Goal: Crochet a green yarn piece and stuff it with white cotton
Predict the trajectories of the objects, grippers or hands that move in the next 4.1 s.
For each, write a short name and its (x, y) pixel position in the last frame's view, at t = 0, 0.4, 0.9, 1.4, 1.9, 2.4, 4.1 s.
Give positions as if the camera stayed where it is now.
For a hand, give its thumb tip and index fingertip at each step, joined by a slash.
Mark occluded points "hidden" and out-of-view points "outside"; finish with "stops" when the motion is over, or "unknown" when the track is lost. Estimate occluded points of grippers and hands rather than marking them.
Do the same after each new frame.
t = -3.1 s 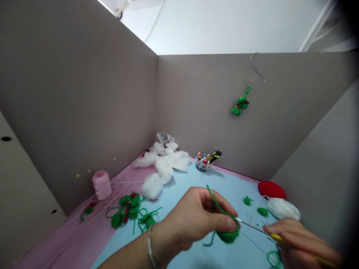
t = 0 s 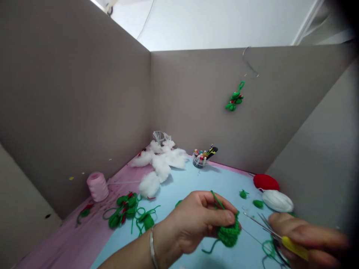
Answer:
yellow-handled crochet hook: (287, 242) (277, 243) (245, 219) (256, 236) (266, 215) (282, 234) hidden
green crochet piece: (229, 233) (229, 235) (232, 237) (234, 235) (232, 229) (234, 228) (232, 221)
left hand: (244, 222)/(232, 213) (246, 224)/(234, 216) (256, 251)/(213, 178) (239, 233)/(213, 177) (228, 220)/(213, 175) (225, 218)/(221, 180) (225, 215)/(219, 177)
right hand: (315, 253)/(292, 241) (285, 243)/(280, 237) (245, 233)/(234, 223) (241, 227)/(236, 213) (259, 213)/(249, 220) (263, 230)/(257, 223) unknown

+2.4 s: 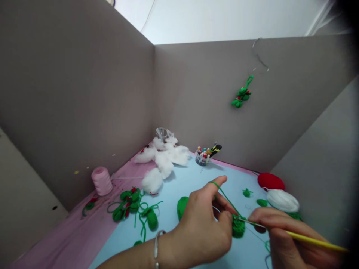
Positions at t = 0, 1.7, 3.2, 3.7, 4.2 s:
yellow-handled crochet hook: (291, 234) hidden hidden (262, 235) (290, 238)
green crochet piece: (238, 226) (237, 219) (239, 229) (243, 246) (242, 246)
left hand: (229, 216)/(226, 178) (230, 213)/(223, 174) (254, 238)/(201, 164) (259, 265)/(214, 178) (261, 263)/(218, 177)

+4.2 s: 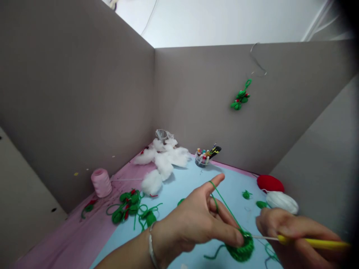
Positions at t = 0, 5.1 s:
yellow-handled crochet hook: (289, 240) (290, 233)
green crochet piece: (241, 248) (229, 237)
left hand: (260, 265)/(218, 179) (259, 240)/(243, 222)
right hand: (292, 241)/(288, 236) (283, 227)/(271, 224)

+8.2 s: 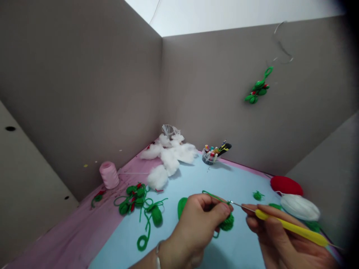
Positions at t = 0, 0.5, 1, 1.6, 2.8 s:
yellow-handled crochet hook: (272, 220) (275, 220) (279, 230) (272, 233) (275, 231)
green crochet piece: (227, 221) (226, 220) (224, 217) (226, 218) (234, 233)
left hand: (236, 207)/(232, 212) (231, 209)/(229, 205) (229, 205)/(226, 206) (235, 205)/(230, 209) (229, 224)/(231, 203)
right hand: (263, 215)/(259, 208) (266, 217)/(257, 211) (276, 229)/(273, 218) (262, 228)/(259, 219) (272, 228)/(264, 222)

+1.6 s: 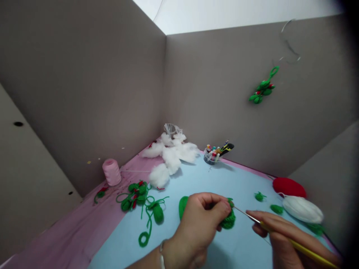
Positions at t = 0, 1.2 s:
green crochet piece: (228, 217) (236, 232)
left hand: (238, 204)/(232, 208) (232, 223)/(233, 202)
right hand: (264, 228)/(262, 219) (275, 228)/(267, 222)

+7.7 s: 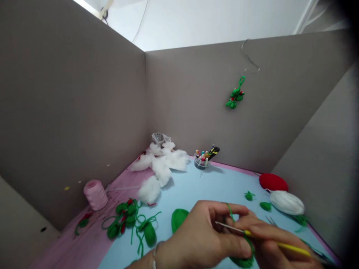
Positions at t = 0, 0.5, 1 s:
yellow-handled crochet hook: (264, 240) (279, 225) (279, 234)
green crochet piece: (243, 256) (238, 230) (236, 229)
left hand: (269, 259)/(248, 210) (232, 225)/(241, 211) (228, 222)/(239, 210)
right hand: (261, 249)/(253, 233) (286, 225)/(266, 219) (291, 239)/(271, 227)

